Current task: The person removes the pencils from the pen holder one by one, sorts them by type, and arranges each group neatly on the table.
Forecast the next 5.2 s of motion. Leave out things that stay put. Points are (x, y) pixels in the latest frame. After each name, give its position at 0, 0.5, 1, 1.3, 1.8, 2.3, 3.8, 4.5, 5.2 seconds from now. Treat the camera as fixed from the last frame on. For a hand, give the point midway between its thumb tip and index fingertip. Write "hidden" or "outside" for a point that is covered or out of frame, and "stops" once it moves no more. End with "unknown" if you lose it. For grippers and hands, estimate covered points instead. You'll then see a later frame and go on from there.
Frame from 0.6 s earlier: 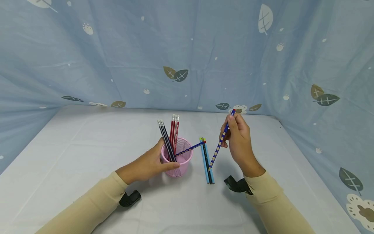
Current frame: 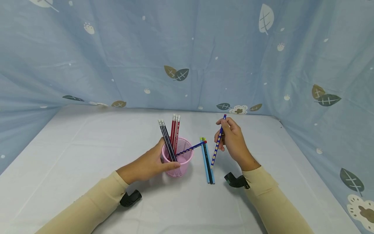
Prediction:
blue dotted pencil: (219, 141) (216, 150) (213, 156) (212, 157) (211, 159) (211, 160) stops
right hand: (218, 122) (212, 131) (209, 142) (207, 143) (206, 145) (205, 144) (195, 152) (190, 155) (194, 144)

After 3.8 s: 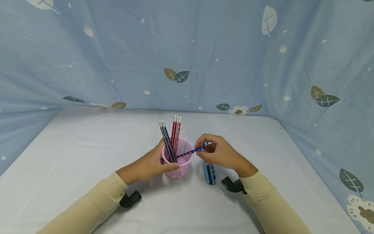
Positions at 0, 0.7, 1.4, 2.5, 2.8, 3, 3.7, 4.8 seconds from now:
blue dotted pencil: (191, 152) (190, 153) (192, 148) (218, 130) (222, 133) (219, 140) (215, 155) (212, 159)
right hand: (195, 153) (190, 155) (195, 145) (226, 118) (225, 118) (218, 124) (211, 144) (206, 145)

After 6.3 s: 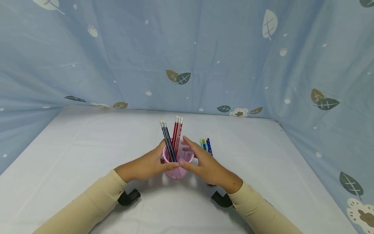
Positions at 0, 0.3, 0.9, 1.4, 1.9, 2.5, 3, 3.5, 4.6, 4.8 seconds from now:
dark striped pencil with eraser: (167, 143) (167, 143) (167, 143) (170, 143) (164, 137) (151, 128) (149, 129) (152, 134) (147, 155) (147, 156)
left hand: (176, 152) (174, 144) (170, 142) (169, 143) (161, 133) (145, 121) (144, 120) (149, 124) (148, 147) (148, 148)

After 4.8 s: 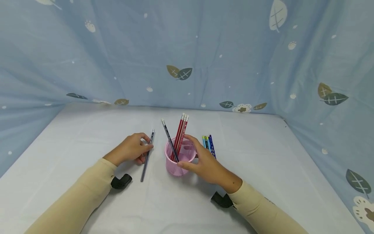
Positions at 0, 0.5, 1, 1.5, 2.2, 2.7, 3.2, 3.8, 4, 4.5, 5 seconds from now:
dark striped pencil with eraser: (147, 155) (147, 159) (145, 170) stops
left hand: (149, 145) (148, 146) (157, 135) (165, 133) (169, 139) (170, 141) (170, 142) (169, 144) (169, 143) (167, 138) (161, 130)

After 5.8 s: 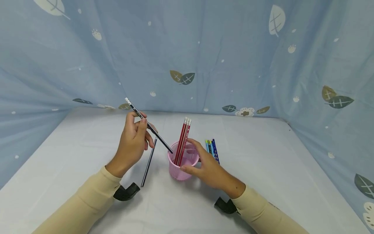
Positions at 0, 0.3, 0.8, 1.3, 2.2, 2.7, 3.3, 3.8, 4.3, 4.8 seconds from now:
dark striped pencil with eraser: (149, 162) (149, 162) (149, 162) (149, 162) (149, 162) (145, 162) (146, 163) (147, 163) (147, 163) (144, 179)
dark striped pencil with eraser: (149, 125) (145, 125) (153, 137) (154, 147) (152, 157) (149, 163) (150, 163) (150, 163) (150, 163) (147, 179)
left hand: (144, 118) (141, 116) (153, 124) (156, 135) (154, 147) (149, 151) (150, 153) (152, 153) (151, 149) (159, 139)

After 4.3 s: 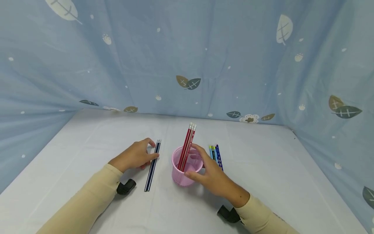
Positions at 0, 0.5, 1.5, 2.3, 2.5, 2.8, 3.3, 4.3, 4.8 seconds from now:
dark striped pencil with eraser: (151, 166) (150, 181) stops
dark striped pencil with eraser: (154, 166) (153, 181) stops
red pencil with eraser: (185, 147) (185, 147) (185, 147) (184, 147) (184, 147) (185, 146) (184, 145) (177, 138) (171, 132)
left hand: (154, 152) (163, 142) (183, 147) (185, 149) (184, 148) (184, 148) (184, 146) (177, 136) (170, 128)

